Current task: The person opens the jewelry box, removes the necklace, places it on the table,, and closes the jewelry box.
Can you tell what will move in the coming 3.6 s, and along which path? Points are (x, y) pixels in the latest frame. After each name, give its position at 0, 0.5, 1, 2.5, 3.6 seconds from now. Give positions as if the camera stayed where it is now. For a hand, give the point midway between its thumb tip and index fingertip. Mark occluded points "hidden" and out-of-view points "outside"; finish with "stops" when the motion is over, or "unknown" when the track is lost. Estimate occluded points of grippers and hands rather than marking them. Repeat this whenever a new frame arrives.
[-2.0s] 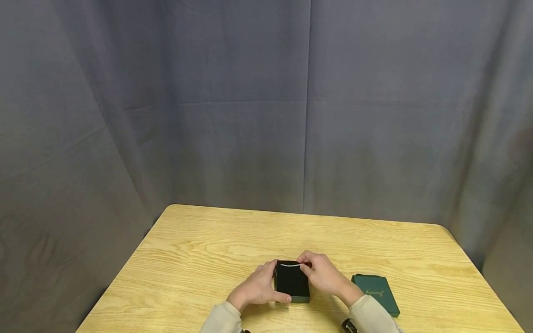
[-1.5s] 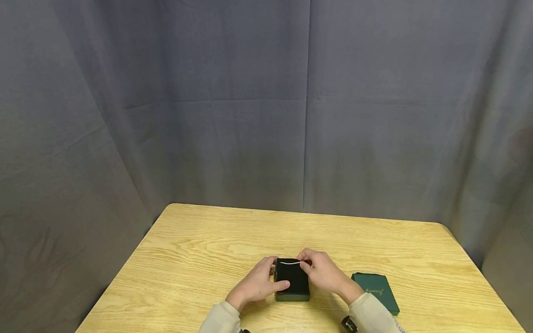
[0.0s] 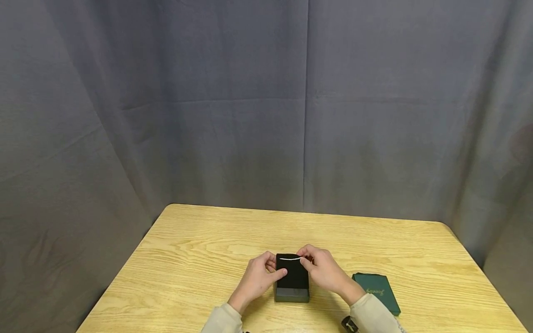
silver necklace: (291, 259) (293, 259) (293, 256) (304, 243) (313, 235)
right hand: (298, 252) (301, 253) (302, 252) (309, 235) (323, 222)

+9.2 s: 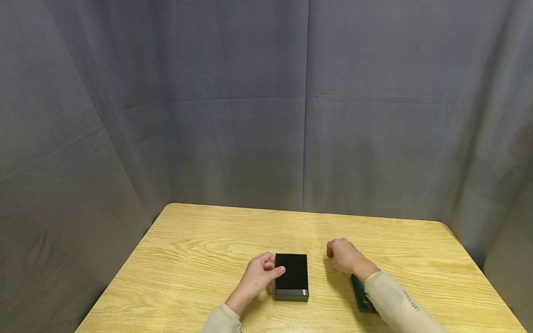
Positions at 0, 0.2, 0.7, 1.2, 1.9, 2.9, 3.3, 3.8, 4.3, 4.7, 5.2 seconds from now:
black foam insert: (291, 271) (291, 271) (292, 271) (291, 271) (293, 269) (299, 266) (300, 265) (300, 267) (299, 272) (298, 273) (293, 275)
left hand: (280, 262) (280, 262) (281, 262) (282, 262) (285, 260) (283, 260) (283, 273) stops
right hand: (328, 253) (323, 251) (315, 245) (308, 246) (302, 257) (309, 256) (310, 255) (310, 256) (309, 259) (306, 260) (302, 262)

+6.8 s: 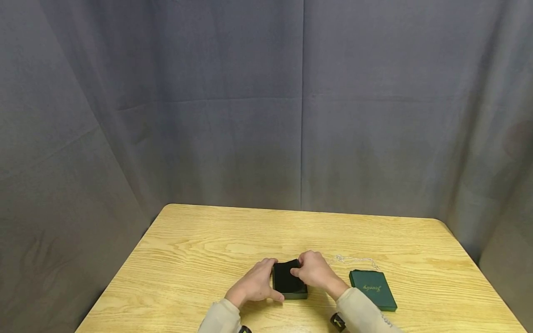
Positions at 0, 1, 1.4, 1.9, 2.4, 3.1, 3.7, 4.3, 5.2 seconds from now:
right hand: (297, 265) (293, 264) (292, 265) (291, 270) (292, 272) (291, 273) (294, 266) (301, 267) (311, 267)

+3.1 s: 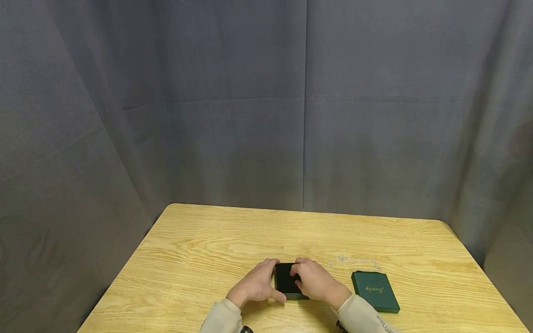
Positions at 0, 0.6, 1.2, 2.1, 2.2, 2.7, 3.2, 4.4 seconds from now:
right hand: (293, 274) (295, 267) (303, 268) (312, 268) (313, 268) (321, 268) (324, 269) (317, 270)

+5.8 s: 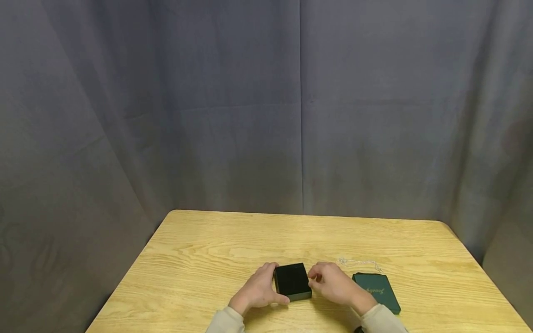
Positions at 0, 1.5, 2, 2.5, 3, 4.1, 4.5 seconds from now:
right hand: (305, 274) (296, 272) (294, 273) (292, 274) (289, 274) stops

